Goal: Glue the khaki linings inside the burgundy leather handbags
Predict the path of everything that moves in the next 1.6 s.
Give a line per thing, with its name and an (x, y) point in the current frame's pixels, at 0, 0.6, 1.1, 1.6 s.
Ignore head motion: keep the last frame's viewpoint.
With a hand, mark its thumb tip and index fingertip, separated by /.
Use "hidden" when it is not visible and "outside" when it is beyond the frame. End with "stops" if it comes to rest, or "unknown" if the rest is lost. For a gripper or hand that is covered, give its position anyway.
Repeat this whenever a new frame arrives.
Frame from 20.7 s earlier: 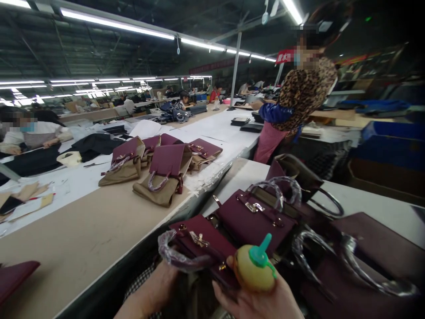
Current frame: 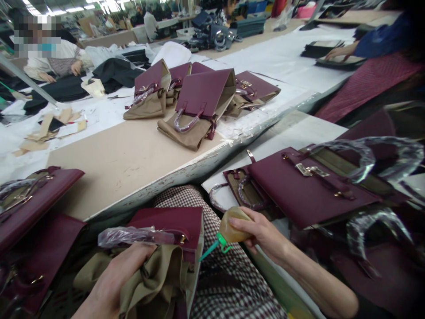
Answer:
glue squeeze bottle with green nozzle: (234, 227) (238, 257) (240, 237) (238, 244)
right hand: (229, 219)/(228, 220) (232, 245)/(226, 243) (233, 229)/(233, 221) (232, 236)/(230, 227)

